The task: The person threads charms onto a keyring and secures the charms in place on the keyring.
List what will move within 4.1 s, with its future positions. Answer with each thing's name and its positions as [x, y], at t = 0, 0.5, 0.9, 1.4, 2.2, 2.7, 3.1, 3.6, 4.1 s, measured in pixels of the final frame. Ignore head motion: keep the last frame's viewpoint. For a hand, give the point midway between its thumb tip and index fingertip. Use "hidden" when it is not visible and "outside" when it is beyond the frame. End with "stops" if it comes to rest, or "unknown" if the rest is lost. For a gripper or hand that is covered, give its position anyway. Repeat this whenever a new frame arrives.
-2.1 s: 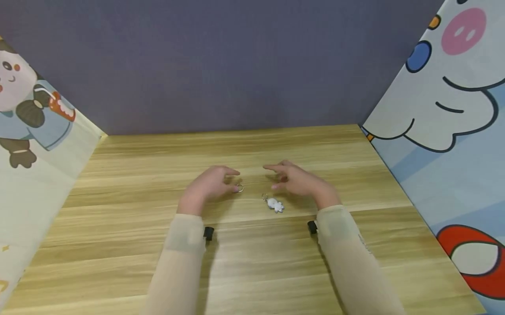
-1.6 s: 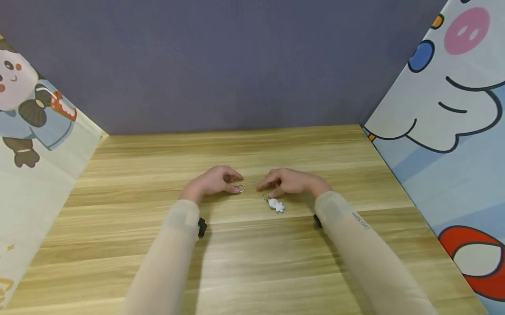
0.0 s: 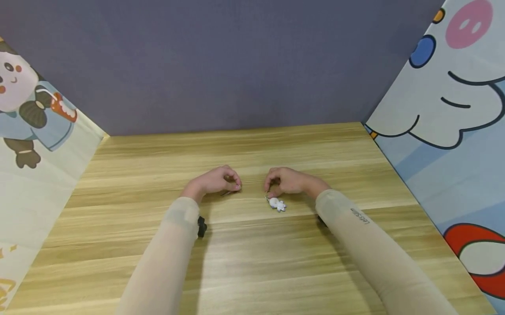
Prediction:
metal keyring with clasp: [237, 186] [232, 190] [231, 186] [239, 177] [245, 176] [252, 178] [253, 180] stops
white figure charm: [277, 204] [277, 204] [279, 197] [271, 182] [271, 180] [269, 180] [268, 184] [266, 189] [267, 190]
left hand: [241, 188] [239, 186] [235, 184] [240, 176] [243, 175] [252, 177] [253, 178] stops
right hand: [269, 195] [268, 193] [272, 180] [271, 168] [265, 167] [264, 168] [263, 175] [259, 180] [259, 180]

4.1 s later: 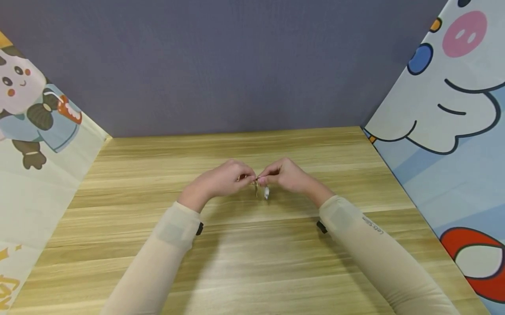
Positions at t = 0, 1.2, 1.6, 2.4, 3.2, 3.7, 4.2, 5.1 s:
metal keyring with clasp: [256, 185] [256, 179] [258, 176] [256, 171] [253, 171] [254, 171] [256, 169] [259, 170]
white figure charm: [267, 192] [263, 184] [264, 182] [260, 181] [264, 184] [264, 184] [261, 183] [270, 184]
left hand: [257, 182] [258, 171] [262, 171] [256, 170] [253, 168] [253, 168] [258, 166] [254, 169]
right hand: [260, 183] [260, 167] [260, 164] [257, 166] [259, 166] stops

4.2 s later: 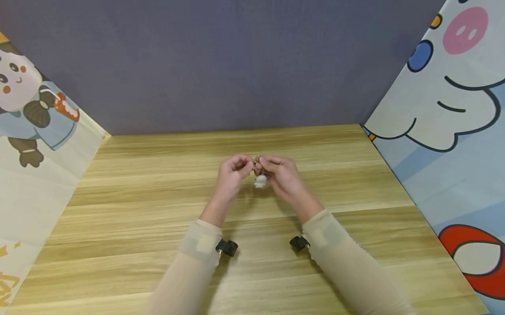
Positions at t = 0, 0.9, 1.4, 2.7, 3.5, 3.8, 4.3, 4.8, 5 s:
metal keyring with clasp: [255, 166] [258, 168] [259, 168] [262, 169] [263, 172] [264, 170] stops
white figure charm: [260, 181] [270, 182] [269, 179] [271, 182] [271, 187] [273, 184] [272, 183] [275, 183] [276, 183]
left hand: [257, 164] [253, 167] [255, 165] [262, 167] [259, 172] [261, 169] [261, 169] [265, 168] [266, 168]
right hand: [260, 160] [260, 164] [263, 162] [267, 165] [267, 169] [269, 165] [269, 164] stops

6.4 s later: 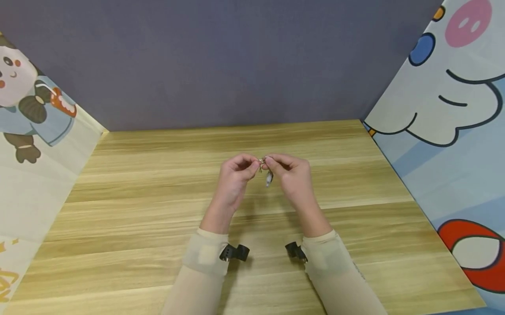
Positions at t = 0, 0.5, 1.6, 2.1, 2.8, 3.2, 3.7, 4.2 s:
metal keyring with clasp: [262, 164] [261, 164] [250, 178] [246, 179] [246, 179] [242, 179] [241, 183] [242, 186]
white figure charm: [269, 178] [272, 178] [285, 188] [284, 178] [283, 178] [280, 179] [277, 184] [276, 185]
left hand: [261, 164] [261, 160] [254, 179] [248, 184] [248, 183] [247, 180] [245, 187] [245, 190]
right hand: [267, 158] [268, 158] [275, 195] [278, 182] [279, 183] [276, 182] [273, 187] [273, 188]

